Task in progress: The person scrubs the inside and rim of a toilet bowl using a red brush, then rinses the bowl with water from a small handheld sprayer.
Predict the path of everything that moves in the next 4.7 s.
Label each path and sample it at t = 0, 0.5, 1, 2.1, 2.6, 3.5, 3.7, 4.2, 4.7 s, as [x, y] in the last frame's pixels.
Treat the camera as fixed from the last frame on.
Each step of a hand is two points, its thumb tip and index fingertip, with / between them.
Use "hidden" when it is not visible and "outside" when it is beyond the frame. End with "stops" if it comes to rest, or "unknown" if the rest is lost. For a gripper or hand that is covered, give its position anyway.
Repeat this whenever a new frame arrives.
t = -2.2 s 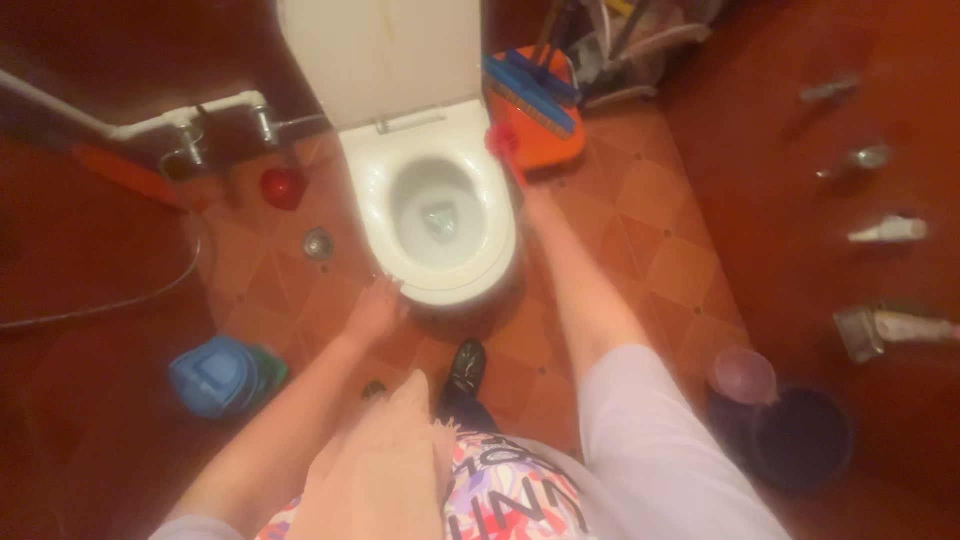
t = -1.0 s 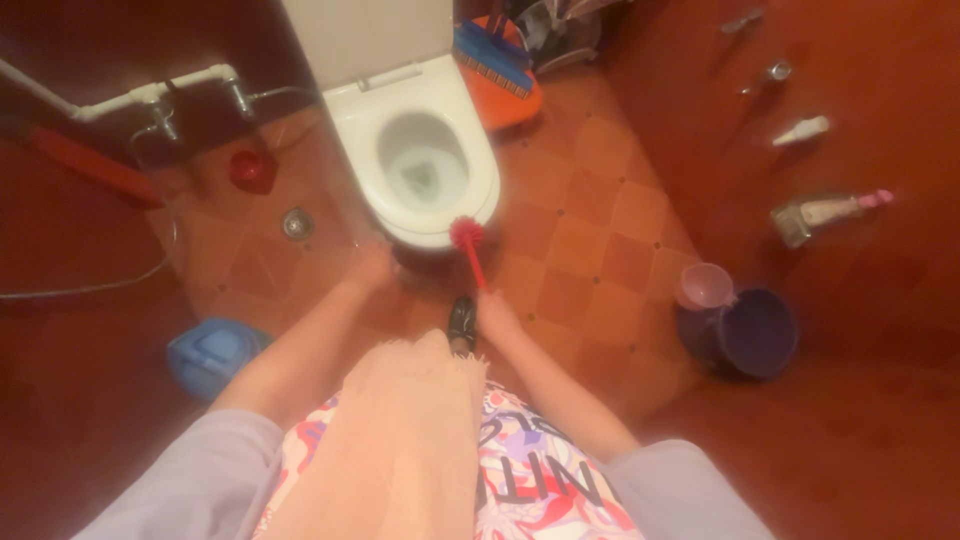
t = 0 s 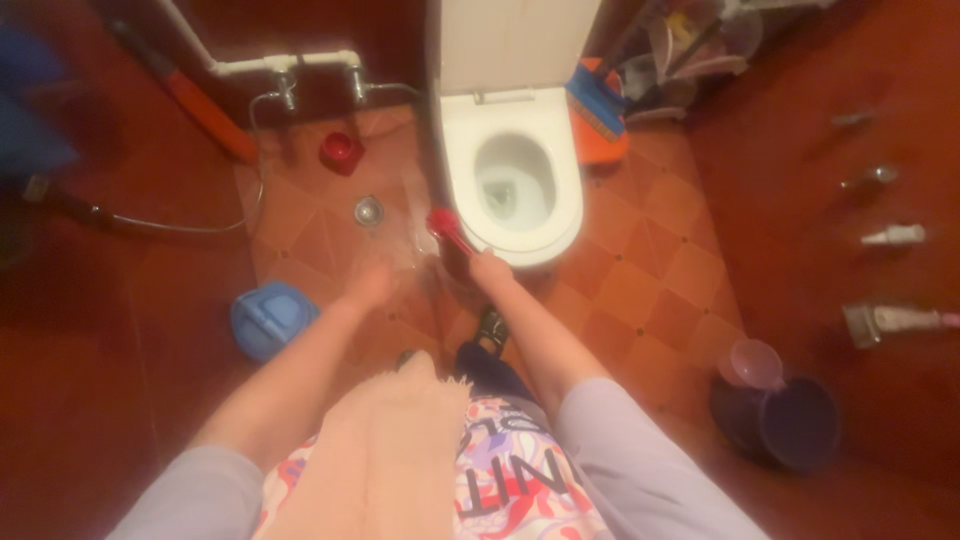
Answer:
red toilet brush: [459, 243] [443, 140] [529, 148] [517, 233] [528, 157] [528, 205] [509, 204] [542, 155] [491, 180]
left hand: [403, 279]/[397, 258] [404, 281]/[390, 258] [421, 265]/[411, 248] [450, 253]/[443, 226] [431, 256]/[422, 232] [458, 230]/[450, 205] [466, 233]/[457, 210] [489, 217]/[482, 193] [494, 208]/[487, 178]
right hand: [470, 258]/[472, 261] [451, 163]/[454, 159] [540, 191]/[539, 180] [537, 265]/[531, 257] [530, 155]/[521, 160] [537, 217]/[537, 224] [515, 210]/[514, 215] [543, 174]/[539, 173] [496, 207]/[491, 198]

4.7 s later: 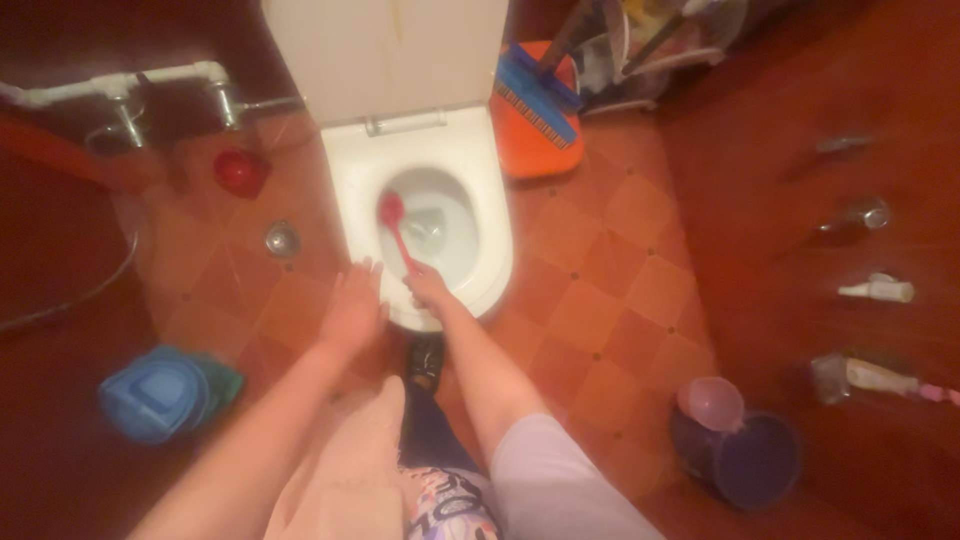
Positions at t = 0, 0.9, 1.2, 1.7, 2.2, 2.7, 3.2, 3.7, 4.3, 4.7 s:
red toilet brush: [401, 240] [436, 212] [406, 245] [467, 268] [458, 207] [467, 214] [412, 239] [444, 281] [232, 293] [39, 305]
left hand: [384, 306]/[375, 266] [379, 314]/[372, 280] [377, 315]/[367, 279] [373, 318]/[362, 283] [365, 320]/[355, 284] [362, 323]/[352, 288] [363, 326]/[351, 292] [293, 326]/[283, 310] outside outside
right hand: [406, 276]/[403, 261] [422, 247]/[425, 228] [411, 282]/[411, 266] [470, 283]/[472, 283] [456, 238]/[457, 231] [458, 244]/[461, 231] [427, 273]/[424, 264] [453, 316]/[451, 289] [255, 318]/[250, 316] [82, 337]/[72, 339]

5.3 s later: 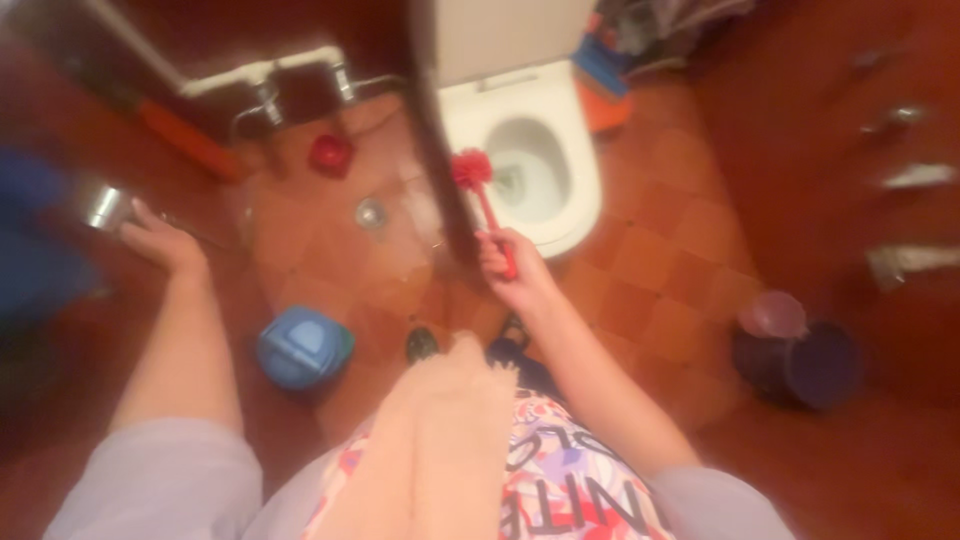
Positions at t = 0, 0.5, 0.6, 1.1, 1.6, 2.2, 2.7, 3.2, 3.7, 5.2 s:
red toilet brush: [485, 206] [532, 211] [559, 220] [661, 260] [633, 258] [584, 256] [567, 109] [551, 89] [531, 106] [594, 20]
chrome handheld sprayer with hose: [114, 213] [358, 177] [407, 192] [533, 199] [531, 215] [507, 179] [502, 151] [545, 40] [522, 53] [502, 40]
left hand: [129, 194]/[139, 203] [358, 178]/[357, 190] [405, 196]/[401, 207] [534, 222]/[509, 196] [540, 235]/[513, 200] [512, 205]/[492, 190] [507, 187]/[487, 149] [541, 90]/[520, 53] [518, 97]/[502, 60] [495, 89]/[483, 47]
right hand: [490, 233]/[482, 233] [527, 249]/[528, 251] [551, 255]/[552, 257] [648, 289]/[651, 294] [621, 282]/[625, 288] [575, 284]/[582, 292] [569, 173]/[562, 160] [558, 153]/[550, 137] [542, 139]/[541, 148] [588, 68]/[584, 51]

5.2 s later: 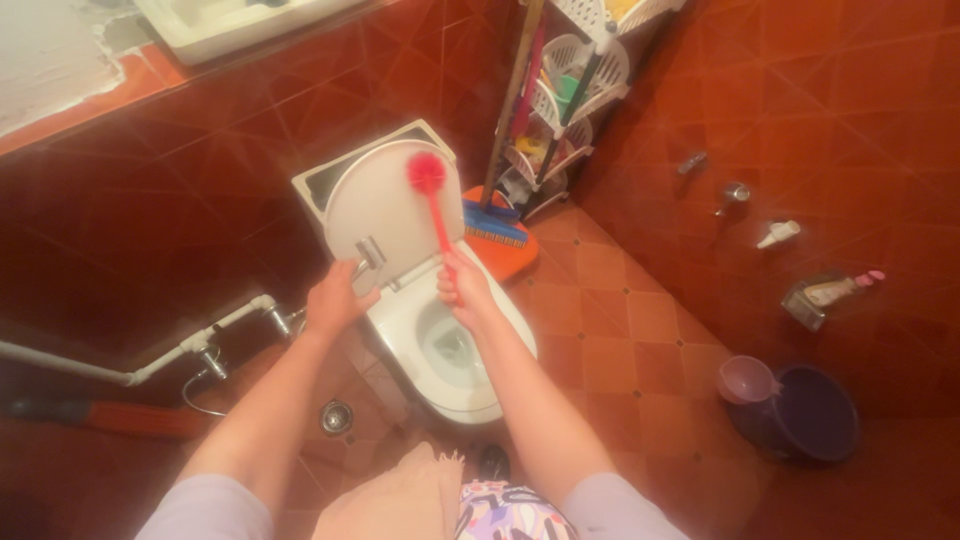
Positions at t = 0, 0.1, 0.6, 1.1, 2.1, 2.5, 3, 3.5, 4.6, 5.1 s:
red toilet brush: [438, 220] [445, 216] [445, 216] [423, 282] [397, 291] [430, 284] [394, 314] [400, 312] [411, 223] [381, 269]
chrome handheld sprayer with hose: [366, 258] [367, 258] [362, 265] [363, 271] [370, 282] [367, 285] [363, 292] [354, 298] [356, 298] [336, 292]
left hand: [377, 291]/[358, 262] [376, 291]/[358, 262] [372, 297]/[353, 269] [371, 300]/[355, 275] [379, 310]/[363, 285] [374, 315]/[357, 292] [371, 323]/[357, 294] [363, 321]/[347, 296] [366, 323]/[349, 297] [350, 316]/[329, 294]
right hand: [445, 256]/[440, 242] [446, 255]/[443, 239] [449, 264]/[447, 246] [430, 308]/[427, 312] [403, 342]/[399, 319] [428, 309]/[428, 304] [402, 341]/[397, 332] [408, 333]/[404, 329] [411, 294]/[418, 253] [409, 362]/[406, 317]

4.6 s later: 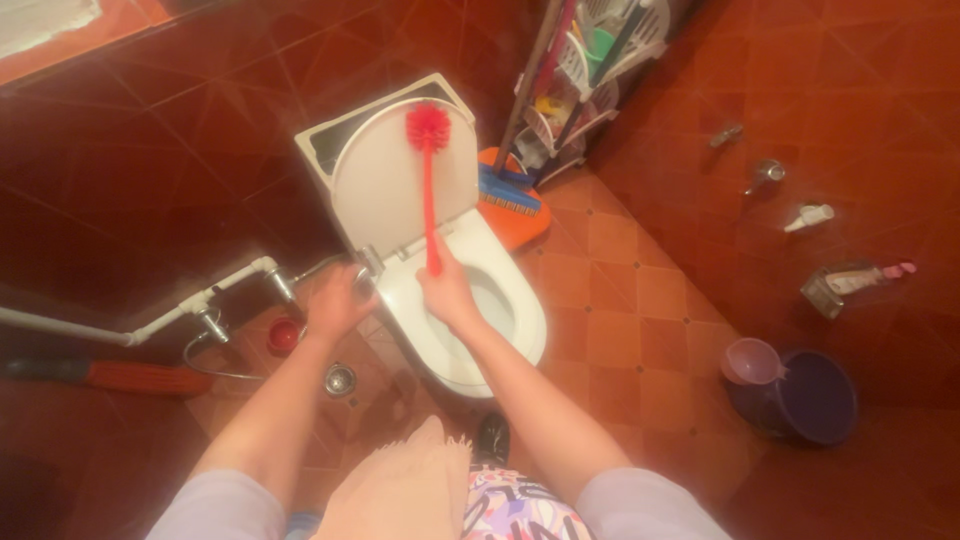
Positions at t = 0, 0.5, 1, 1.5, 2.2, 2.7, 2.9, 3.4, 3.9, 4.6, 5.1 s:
red toilet brush: [429, 195] [394, 244] [393, 270] [422, 243] [432, 195] [444, 207] [469, 205] [414, 283] [421, 245] [492, 366] [508, 369]
chrome handheld sprayer with hose: [366, 270] [345, 263] [348, 271] [349, 275] [353, 272] [350, 271] [348, 266] [343, 272] [364, 289] [474, 334] [485, 319]
left hand: [376, 297]/[359, 268] [359, 289]/[338, 264] [360, 295]/[338, 269] [362, 299]/[341, 272] [365, 297]/[345, 271] [363, 295]/[342, 267] [360, 291]/[339, 265] [357, 297]/[335, 271] [379, 318]/[350, 291] [476, 356]/[469, 333] [488, 336]/[490, 320]
right hand: [425, 271]/[435, 228] [420, 342]/[419, 296] [414, 344]/[418, 310] [427, 291]/[424, 271] [433, 270]/[436, 238] [442, 266]/[446, 238] [459, 245]/[461, 225] [419, 299]/[421, 298] [447, 275]/[442, 267] [506, 390]/[502, 382] [516, 400]/[507, 379]

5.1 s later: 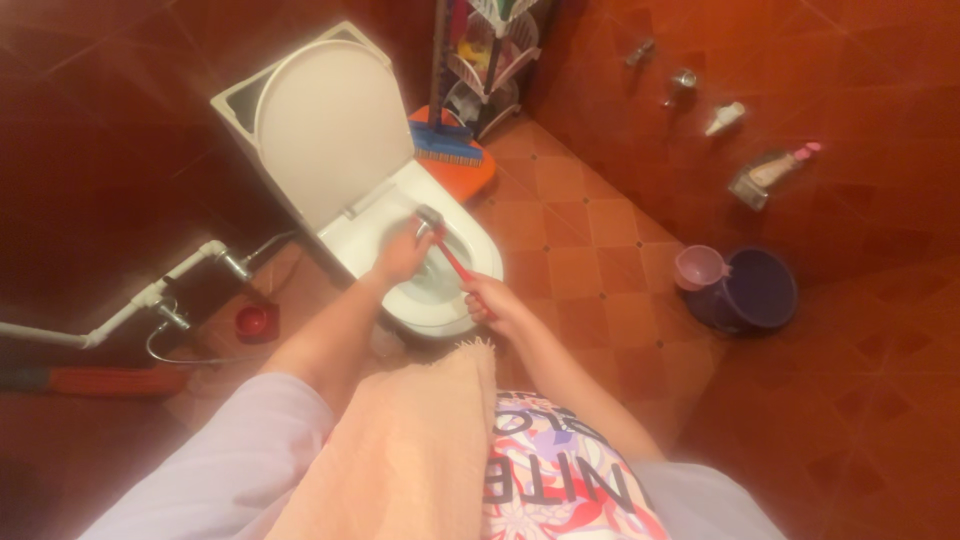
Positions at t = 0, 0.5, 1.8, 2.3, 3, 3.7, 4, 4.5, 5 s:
red toilet brush: [453, 261] [432, 252] [433, 254] [443, 254] [440, 257] [476, 269] [487, 286] [479, 283] [470, 281]
chrome handheld sprayer with hose: [426, 224] [386, 156] [414, 151] [405, 163] [365, 210] [420, 168] [447, 182] [464, 236] [451, 236]
left hand: [430, 236]/[432, 226] [388, 176]/[380, 180] [413, 164]/[412, 160] [402, 172]/[407, 179] [363, 218]/[369, 230] [413, 179]/[420, 190] [441, 190]/[447, 202] [462, 240]/[470, 252] [446, 241]/[456, 253]
right hand: [464, 285]/[455, 273] [451, 278]/[444, 264] [452, 277]/[444, 267] [461, 275]/[457, 270] [454, 275]/[451, 271] [487, 286]/[485, 286] [496, 297]/[497, 303] [490, 295]/[489, 297] [482, 294]/[479, 293]

